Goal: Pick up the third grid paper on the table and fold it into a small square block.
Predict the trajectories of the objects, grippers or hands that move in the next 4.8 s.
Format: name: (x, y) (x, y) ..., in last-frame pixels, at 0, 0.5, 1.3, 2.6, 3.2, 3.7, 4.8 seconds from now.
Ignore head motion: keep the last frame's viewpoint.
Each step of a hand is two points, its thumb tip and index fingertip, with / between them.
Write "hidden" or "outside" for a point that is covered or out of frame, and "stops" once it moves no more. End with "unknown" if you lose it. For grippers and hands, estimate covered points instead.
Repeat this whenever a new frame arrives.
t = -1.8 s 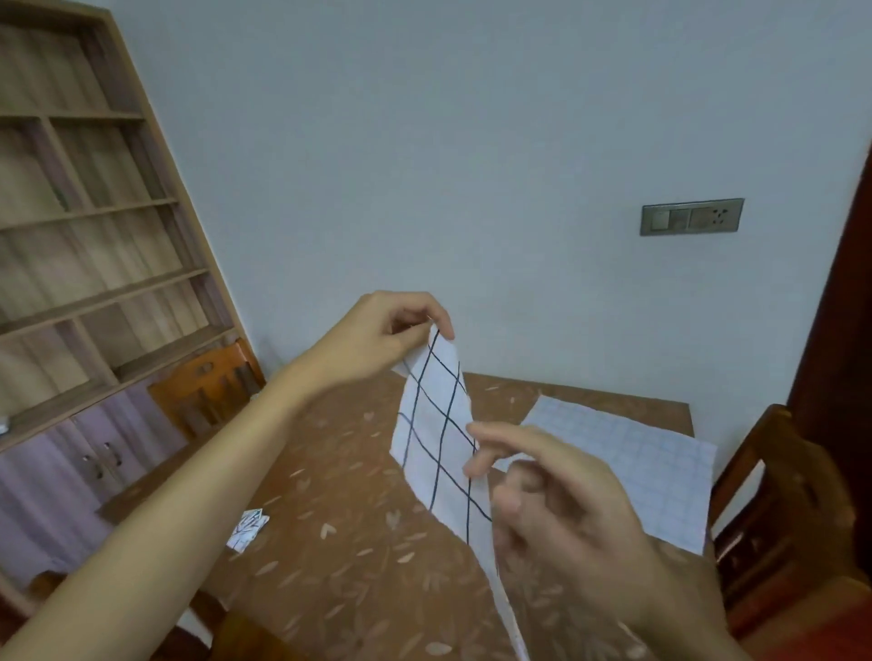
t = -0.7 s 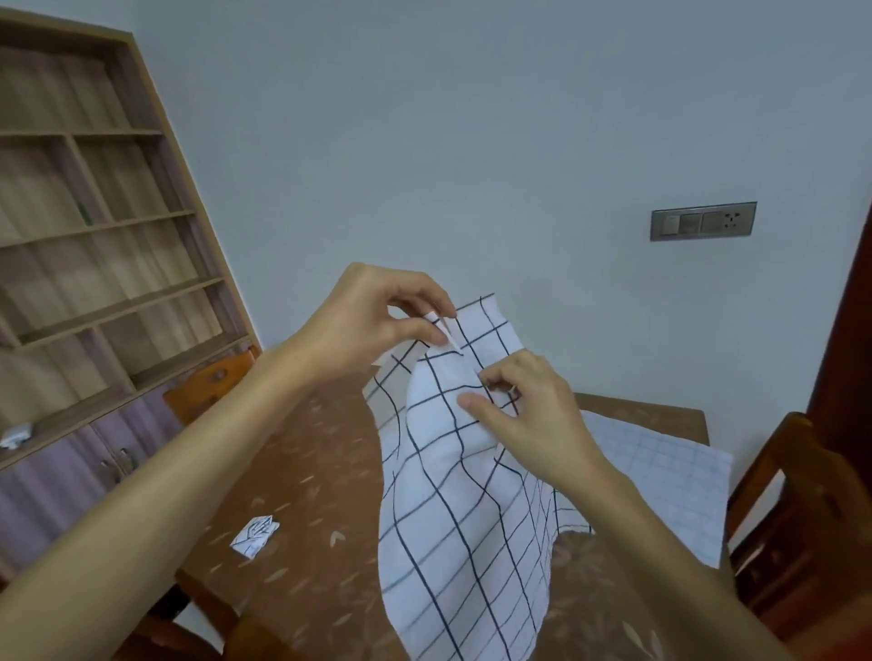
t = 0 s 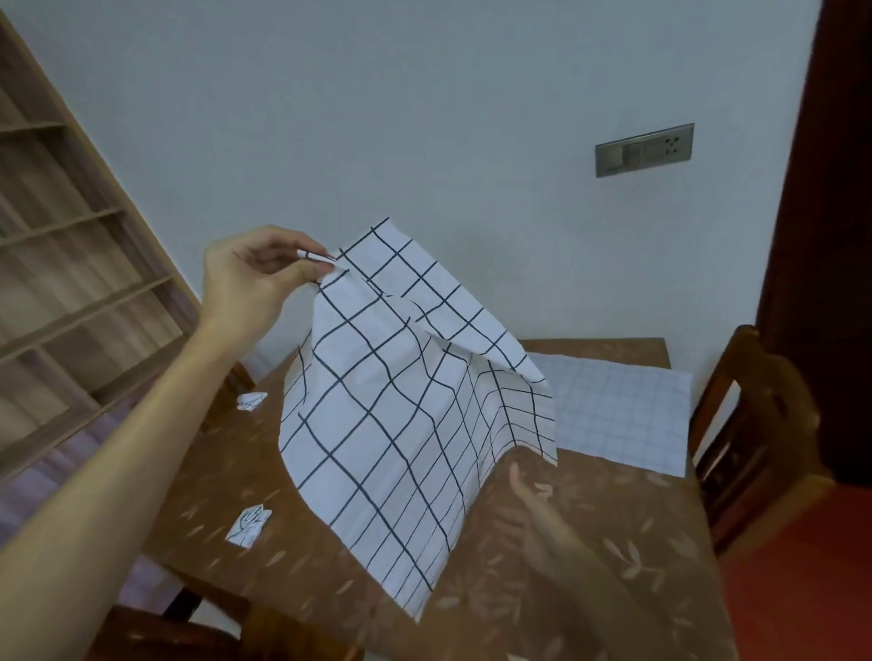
white grid-patterned paper: (416, 402) (441, 409) (433, 384) (514, 429) (508, 421) (502, 408) (514, 441)
left hand: (327, 268)/(320, 251) (308, 295)/(306, 282) (279, 303)/(273, 286) (447, 361)/(448, 337) (417, 342)/(434, 326) (419, 343)/(433, 324) (412, 324)/(422, 333)
right hand: (499, 465)/(496, 490) (525, 440)/(538, 457) (587, 425)/(590, 398) (555, 319)/(544, 326) (549, 297)/(544, 299) (526, 339)/(524, 333) (590, 297)/(543, 312)

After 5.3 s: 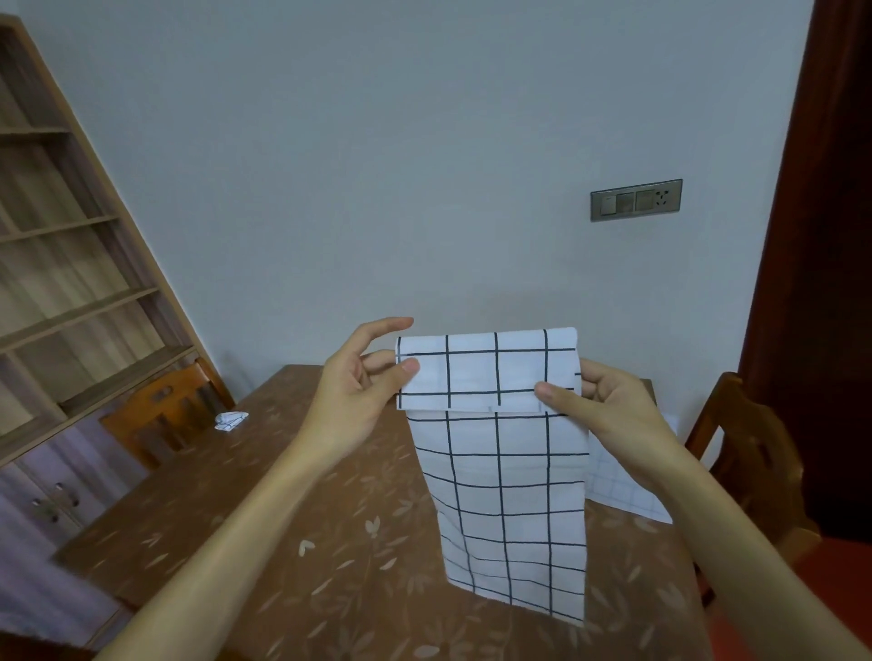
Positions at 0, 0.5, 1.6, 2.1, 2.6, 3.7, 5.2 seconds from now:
white grid-patterned paper: (500, 457) (499, 458) (477, 481) (483, 460) (496, 481) (452, 413) (466, 414)
left hand: (414, 361)/(411, 320) (423, 380)/(432, 370) (414, 390)/(417, 377) (411, 390)/(413, 360) (410, 411)/(414, 386) (377, 340)/(360, 294) (372, 367)/(389, 343)
right hand: (542, 390)/(533, 366) (551, 385)/(542, 372) (557, 356)/(539, 343) (500, 413)/(500, 386) (522, 383)/(515, 368) (498, 355)/(492, 325) (509, 360)/(498, 340)

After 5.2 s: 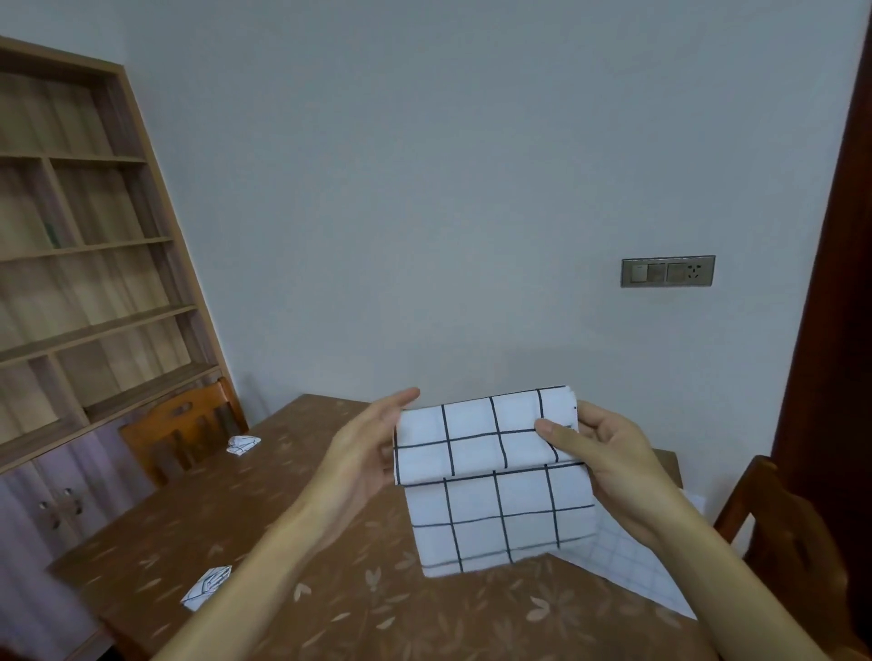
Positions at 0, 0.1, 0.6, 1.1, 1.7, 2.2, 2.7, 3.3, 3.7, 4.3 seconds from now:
white grid-patterned paper: (495, 477) (496, 487) (508, 476) (500, 532) (510, 587) outside outside outside outside outside
left hand: (409, 419)/(424, 396) (440, 457)/(441, 424) (431, 461)/(444, 427) (468, 480)/(484, 459) (508, 583)/(507, 548) (477, 649)/(482, 621) outside/(428, 655) outside outside outside
right hand: (542, 426)/(531, 404) (543, 426)/(532, 404) (551, 450)/(537, 435) (560, 469)/(539, 482) (521, 598)/(510, 572) (538, 651)/(508, 635) outside/(475, 625) outside outside outside

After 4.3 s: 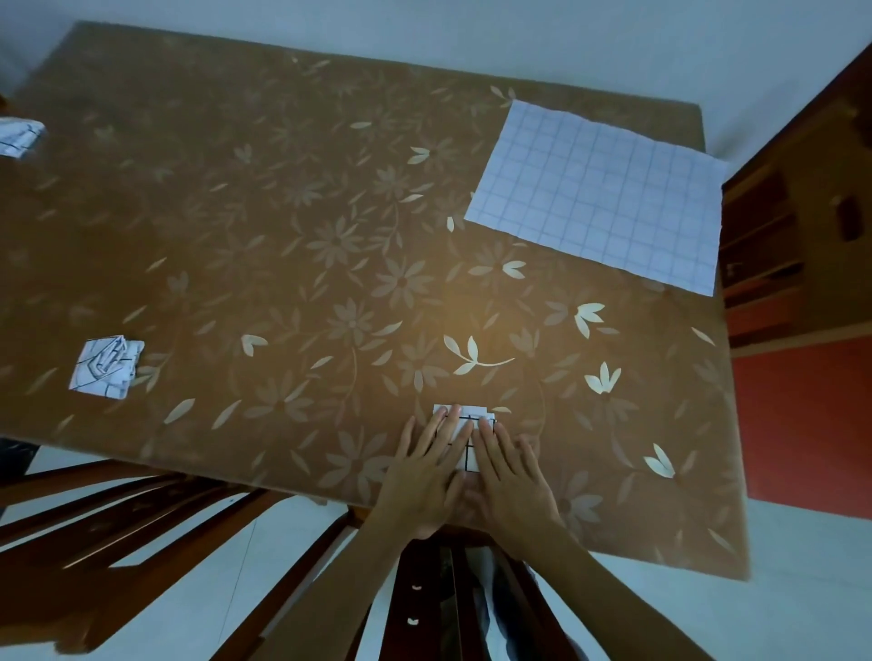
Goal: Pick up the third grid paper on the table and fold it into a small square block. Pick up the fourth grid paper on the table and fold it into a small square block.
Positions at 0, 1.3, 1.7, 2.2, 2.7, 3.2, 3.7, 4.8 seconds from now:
white grid-patterned paper: (599, 192) (599, 192) (599, 192) (599, 192) (599, 192) (599, 192) (599, 192) (620, 192)
left hand: (462, 465)/(464, 421) (754, 505)/(737, 476) (804, 401)/(784, 381) (779, 256)/(764, 243) (790, 205)/(769, 196) (838, 206)/(803, 201) (710, 215)/(685, 219) (598, 223)/(569, 245)
right hand: (466, 488)/(485, 440) outside/(863, 489) outside outside/(866, 219) outside/(853, 139) (867, 131)/(830, 128) (725, 137)/(696, 140) (636, 127)/(651, 121)

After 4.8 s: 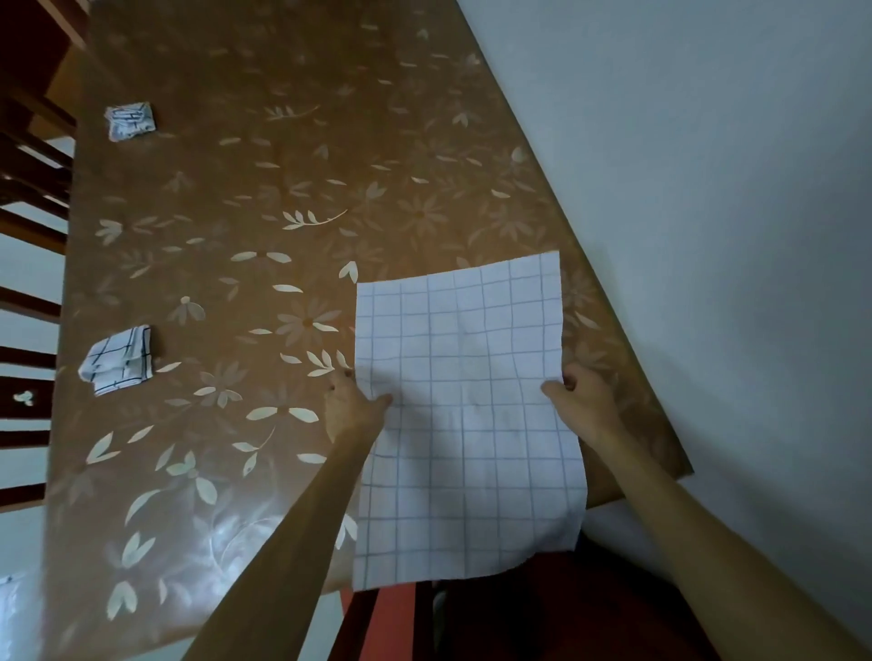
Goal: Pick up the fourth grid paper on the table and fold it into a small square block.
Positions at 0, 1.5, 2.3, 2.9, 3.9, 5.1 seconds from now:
white grid-patterned paper: (463, 409) (566, 471) (378, 629) hidden outside (171, 631)
left hand: (392, 394)/(353, 375) (173, 320)/(210, 317) unknown
right hand: (549, 387)/(564, 400) (868, 272)/(861, 220) unknown

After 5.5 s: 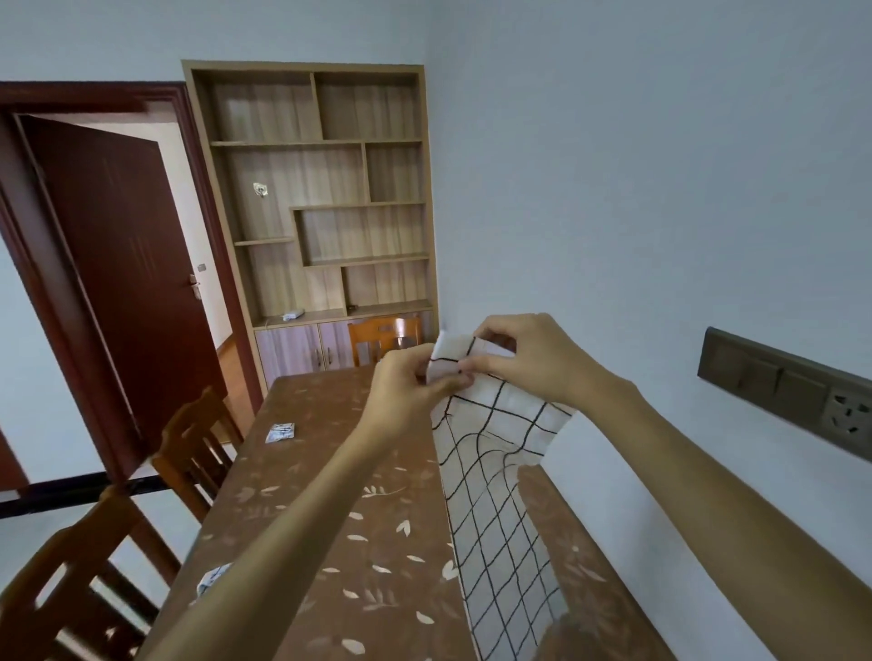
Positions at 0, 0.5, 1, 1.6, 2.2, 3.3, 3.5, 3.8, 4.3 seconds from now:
white grid-patterned paper: (490, 497) (463, 475) (449, 466) (470, 463) (486, 480) (458, 480) (469, 486) (470, 491) (450, 475)
left hand: (467, 379)/(467, 365) (406, 351)/(415, 346) (393, 344)/(406, 340) (400, 348)/(407, 327) (379, 353)/(398, 345) (419, 353)/(411, 369) (413, 369)/(404, 394) (400, 371)/(414, 364) (414, 371)/(412, 356)
right hand: (458, 361)/(474, 358) (496, 322)/(497, 339) (499, 331)/(484, 331) (491, 371)/(483, 366) (532, 354)/(507, 355) (506, 388)/(499, 379) (515, 389)/(506, 371) (532, 381)/(514, 370) (528, 370)/(521, 348)

